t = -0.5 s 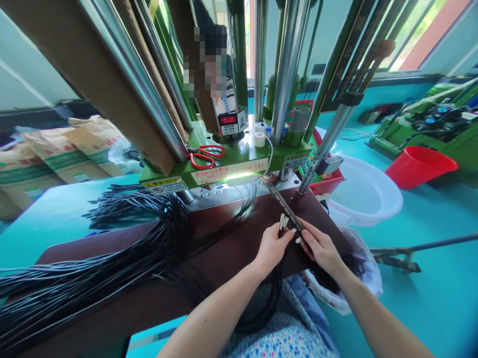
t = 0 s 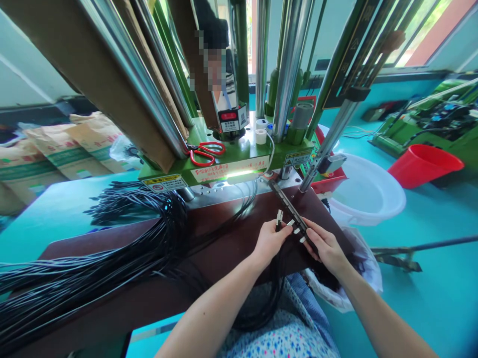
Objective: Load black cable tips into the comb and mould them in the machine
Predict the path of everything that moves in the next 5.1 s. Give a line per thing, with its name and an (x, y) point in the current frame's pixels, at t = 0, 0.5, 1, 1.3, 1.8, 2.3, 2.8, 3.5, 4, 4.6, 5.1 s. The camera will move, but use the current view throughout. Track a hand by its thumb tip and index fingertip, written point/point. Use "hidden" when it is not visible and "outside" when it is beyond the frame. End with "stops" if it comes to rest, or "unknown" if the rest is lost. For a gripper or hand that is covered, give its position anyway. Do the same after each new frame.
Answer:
metal comb bar: (292, 211) (286, 214) (289, 212) (288, 214) (287, 213) (283, 217) (282, 218) (280, 221) (276, 223) (287, 213) (289, 215)
bunch of white-tipped black cables: (276, 288) (276, 286) (275, 283) (276, 283) (275, 279) (272, 278) (271, 276) (270, 277) (270, 277) (280, 265) (283, 255)
left hand: (293, 225)/(287, 232) (291, 227)/(286, 234) (280, 218)/(278, 224) (282, 217)/(281, 227) (266, 209)/(267, 220) (274, 215)/(273, 227) (255, 206)/(257, 218) (263, 212)/(265, 222) (262, 214)/(261, 223) (253, 213)/(252, 207) (239, 197)/(238, 198)
right hand: (307, 229)/(299, 218) (302, 233)/(294, 221) (306, 230)/(298, 219) (306, 233)/(297, 221) (306, 231)/(297, 220) (304, 234)/(295, 223) (304, 235)/(295, 225) (302, 236)/(292, 226) (298, 242)/(288, 227) (303, 227)/(304, 222) (314, 214)/(312, 211)

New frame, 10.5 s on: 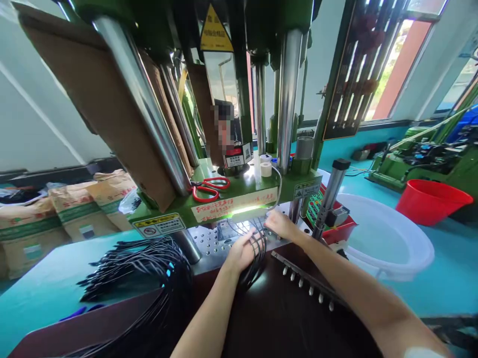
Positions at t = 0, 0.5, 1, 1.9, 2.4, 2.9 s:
metal comb bar: (308, 278) (308, 278) (308, 278) (308, 278) (308, 278) (298, 260)
metal comb bar: hidden hidden (276, 227) (300, 241) (306, 250) (286, 244)
bunch of moulded black cables: (258, 254) (253, 247) (263, 259) (63, 292) hidden hidden
left hand: (253, 232)/(256, 230) (248, 227)/(253, 221) (264, 237)/(271, 241) (52, 277)/(43, 290) unknown

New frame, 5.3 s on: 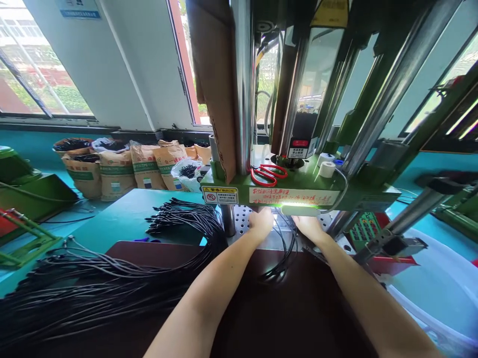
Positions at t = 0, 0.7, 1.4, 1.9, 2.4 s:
right hand: (294, 213)/(294, 216) (291, 212)/(287, 211) (283, 212)/(281, 214) (281, 217)/(282, 216) (284, 213)/(284, 214)

